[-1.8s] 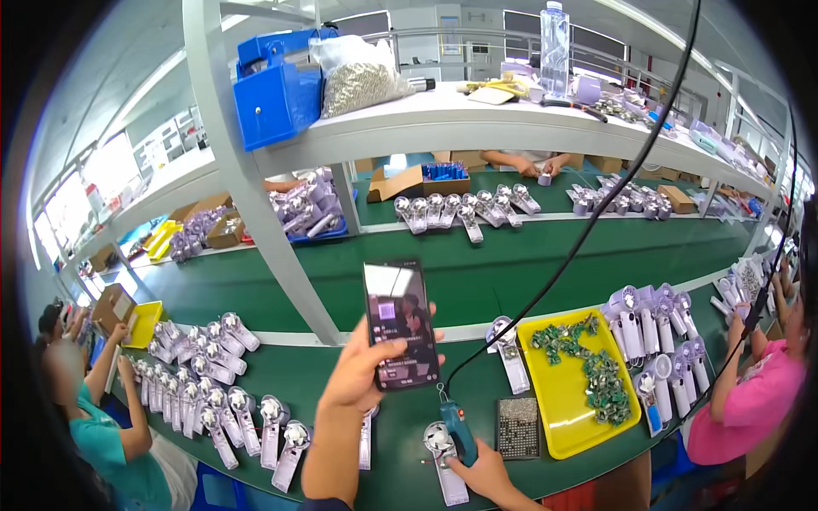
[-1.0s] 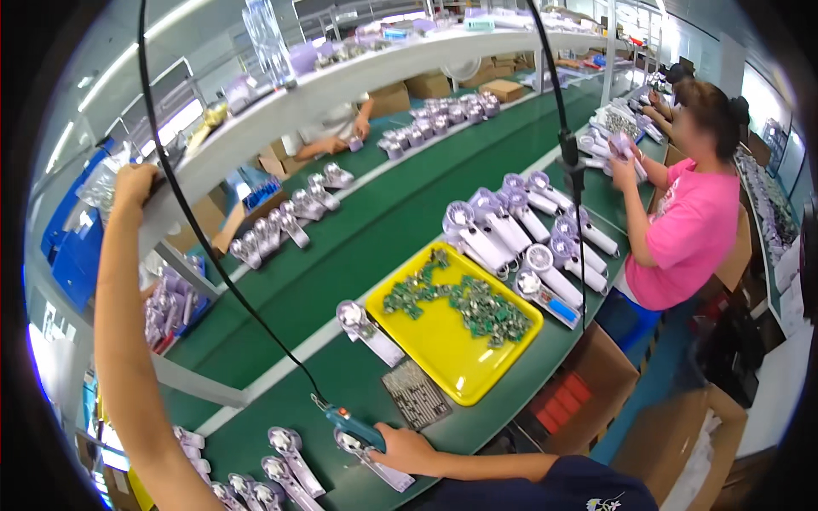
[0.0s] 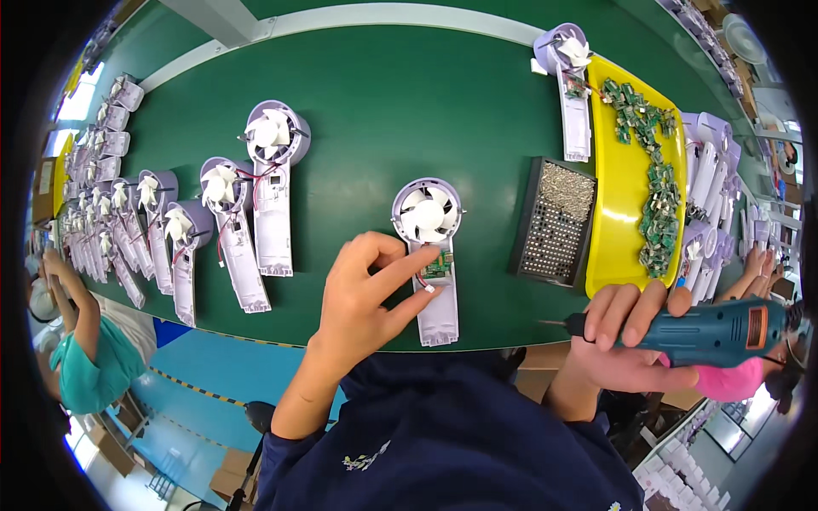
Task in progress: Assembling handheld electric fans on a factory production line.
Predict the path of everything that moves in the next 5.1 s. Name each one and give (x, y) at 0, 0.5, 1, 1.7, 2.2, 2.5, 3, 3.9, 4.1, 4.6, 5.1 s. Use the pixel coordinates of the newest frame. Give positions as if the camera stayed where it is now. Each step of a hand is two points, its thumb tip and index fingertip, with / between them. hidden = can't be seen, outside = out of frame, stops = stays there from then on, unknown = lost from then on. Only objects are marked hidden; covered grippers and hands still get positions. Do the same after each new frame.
teal electric screwdriver: (684, 331) (701, 323) (689, 263) (678, 243) (680, 228) (678, 256) (683, 275) (620, 340) (657, 339) (687, 336) (693, 326)
lilac handheld fan body: (432, 259) (434, 249) (482, 232) (484, 231) (485, 231) (486, 232) (487, 233) (490, 229) (491, 234) (476, 121) (506, 74)
left hand: (423, 287)/(428, 252) (430, 274)/(433, 245) (476, 256)/(476, 227) (481, 257)/(481, 228) (481, 257)/(482, 228) (483, 258)/(483, 229) (486, 256)/(488, 227) (489, 255)/(492, 224) (483, 256)/(494, 223) (469, 127)/(480, 102) (504, 72)/(506, 55)
right hand: (691, 392)/(675, 296) (691, 406)/(729, 287) (696, 352)/(686, 211) (709, 332)/(677, 187) (715, 306)/(684, 179) (692, 340)/(663, 195) (688, 368)/(684, 216) (598, 399)/(605, 303) (654, 409)/(656, 306) (691, 375)/(680, 309) (697, 348)/(677, 295)

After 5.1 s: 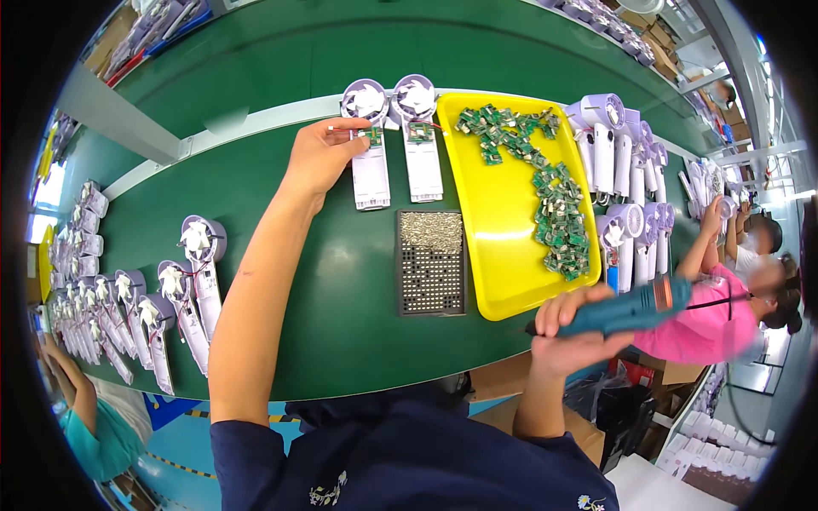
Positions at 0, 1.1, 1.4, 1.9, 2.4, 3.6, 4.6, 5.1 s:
teal electric screwdriver: (620, 312) (520, 191) (404, 251) (408, 274) (415, 277) (336, 280) stops
lilac handheld fan body: (184, 317) (184, 317) (184, 317) (184, 317) (191, 320) (303, 330) (308, 326) (308, 325)
small green circuit board: hidden (478, 248) (370, 309) (370, 323) (374, 323) (314, 333) stops
left hand: (367, 142)/(370, 125) (389, 224)/(371, 166) (357, 321)/(357, 303) (215, 316)/(183, 273) (212, 284)/(214, 269) (291, 332)/(282, 326) (299, 335)/(289, 327) (300, 336)/(289, 329)
right hand: (634, 331)/(591, 288) (482, 243)/(493, 223) (380, 316)/(392, 279) (375, 326)/(385, 296) (381, 327)/(391, 299) (318, 335)/(333, 310) (317, 328)/(334, 302) (317, 331)/(334, 298)

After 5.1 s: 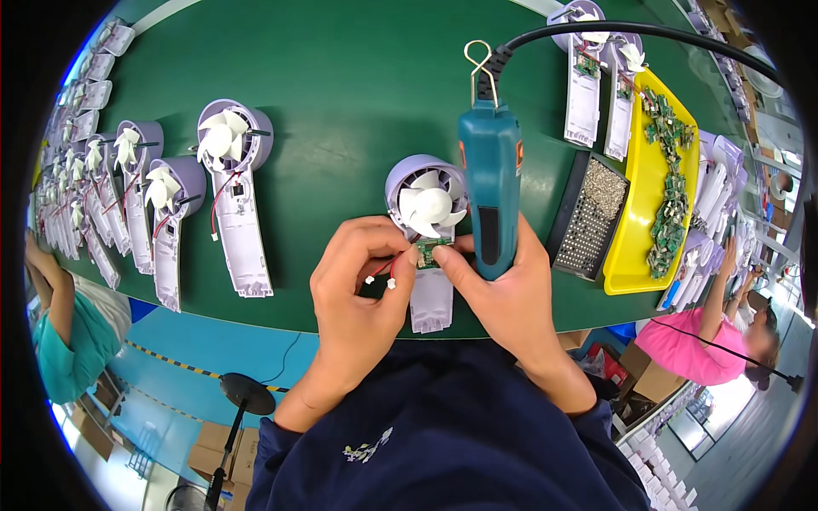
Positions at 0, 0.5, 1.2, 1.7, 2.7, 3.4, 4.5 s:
teal electric screwdriver: (491, 192) (488, 184) (707, 288) (703, 271) (703, 286) (706, 280) (705, 275)
lilac handheld fan body: (429, 243) (458, 236) (558, 221) (552, 218) (556, 219) (544, 220) (545, 220)
small green circuit board: (431, 252) (428, 237) (525, 222) stops
left hand: (410, 254)/(403, 242) (420, 254)/(419, 223) (512, 234)/(520, 208) (513, 236)/(521, 209) (517, 235)/(524, 207) stops
right hand: (441, 253)/(469, 215) (467, 240)/(491, 201) (696, 350)/(700, 245) (694, 331)/(683, 217) (686, 345)/(674, 229) (703, 344)/(702, 235) (700, 340)/(696, 227)

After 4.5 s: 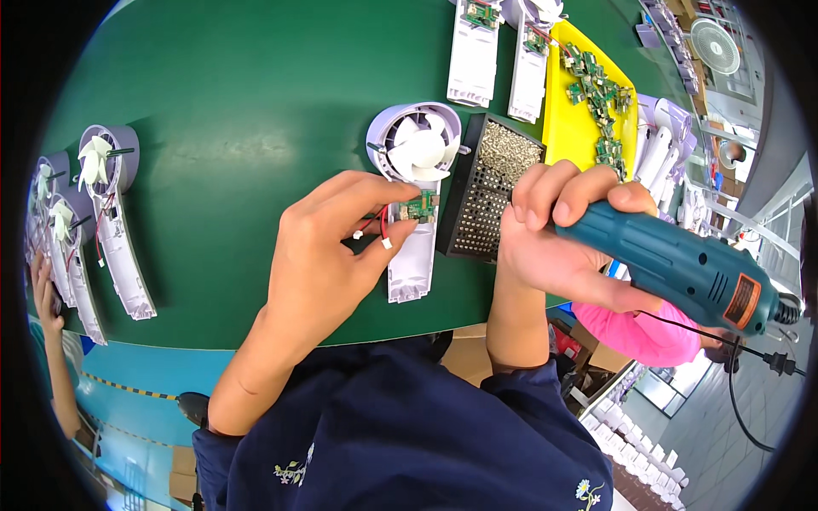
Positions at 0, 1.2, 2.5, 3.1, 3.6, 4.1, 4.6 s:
teal electric screwdriver: (652, 253) (659, 240) (623, 227) (622, 223) (606, 202) (602, 193) (625, 232)
left hand: (405, 222)/(412, 190) (401, 224)/(410, 191) (402, 233)/(405, 200) (399, 231)/(411, 195) (396, 231)/(408, 195) (405, 242)/(418, 214) (406, 242)/(410, 229)
right hand: (651, 329)/(636, 193) (666, 333)/(720, 205) (695, 285)/(701, 187) (691, 285)/(695, 188) (674, 238)/(663, 162) (670, 224)/(655, 153) (689, 297)/(706, 184)

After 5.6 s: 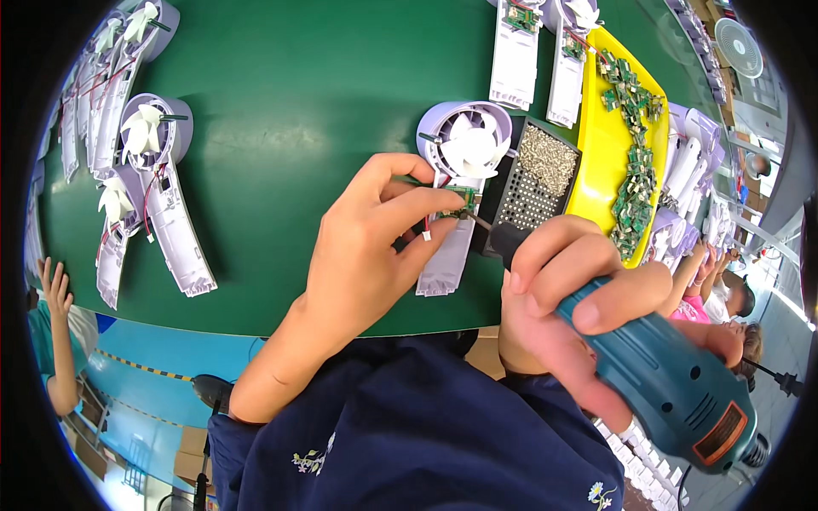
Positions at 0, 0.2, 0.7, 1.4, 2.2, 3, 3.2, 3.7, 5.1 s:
teal electric screwdriver: (626, 351) (625, 359) (690, 230) (629, 84) (619, 84) (678, 355) (667, 344) (626, 353) hidden
lilac handheld fan body: (455, 198) (455, 198) (406, 61) (448, 21) (442, 20) (416, 213) (419, 216) stops
small green circuit board: (459, 202) (463, 201) (409, 54) (454, 16) (446, 15) (419, 214) (423, 219) (425, 223) (430, 224)
left hand: (438, 223)/(450, 200) (441, 218)/(453, 195) (398, 65)/(402, 50) (445, 14)/(451, 9) (439, 11)/(446, 1) (405, 226)/(412, 195) (410, 232)/(419, 200) (415, 247)/(420, 206) (421, 242)/(427, 202)
right hand: (610, 447)/(750, 341) (595, 451)/(738, 362) (711, 220)/(694, 206) (602, 110)/(625, 93) (595, 108)/(625, 88) (656, 433)/(750, 296) (633, 439)/(753, 294) (605, 461)/(753, 333) unknown

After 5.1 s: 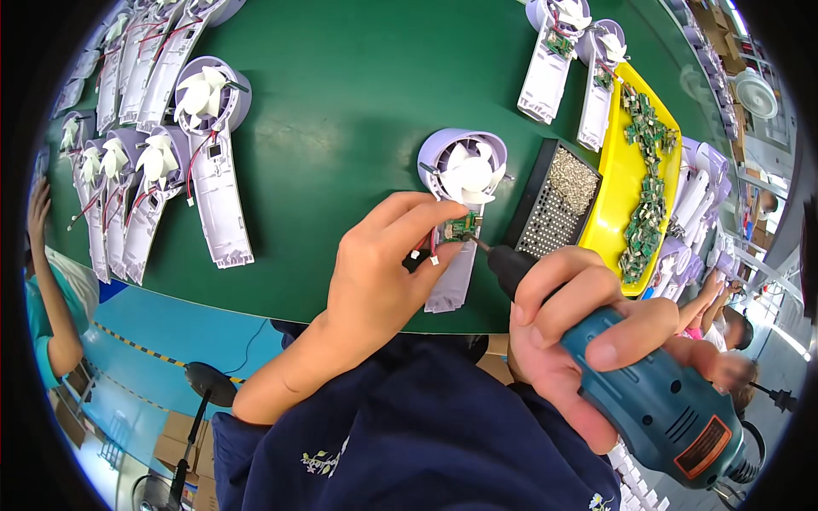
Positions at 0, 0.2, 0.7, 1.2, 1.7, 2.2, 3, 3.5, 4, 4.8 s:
teal electric screwdriver: hidden (623, 369) (626, 355) (629, 357) (633, 356) (630, 362) (609, 382) (649, 362) (607, 306) (529, 224)
lilac handheld fan body: (456, 221) (458, 222) (461, 222) (459, 225) (462, 224) (462, 225) (461, 224) (453, 227) (426, 208) (458, 233)
small green circuit board: (460, 227) (462, 227) (464, 230) (463, 231) (467, 230) (465, 230) (464, 230) (457, 230) (429, 211) (464, 246)
left hand: (449, 245)/(460, 206) (449, 246)/(460, 208) (447, 248)/(465, 211) (441, 249)/(464, 215) (441, 242)/(466, 213) (440, 241)/(468, 211) (441, 242)/(469, 210) (435, 244)/(459, 214) (417, 224)/(432, 192) (440, 259)/(457, 229)

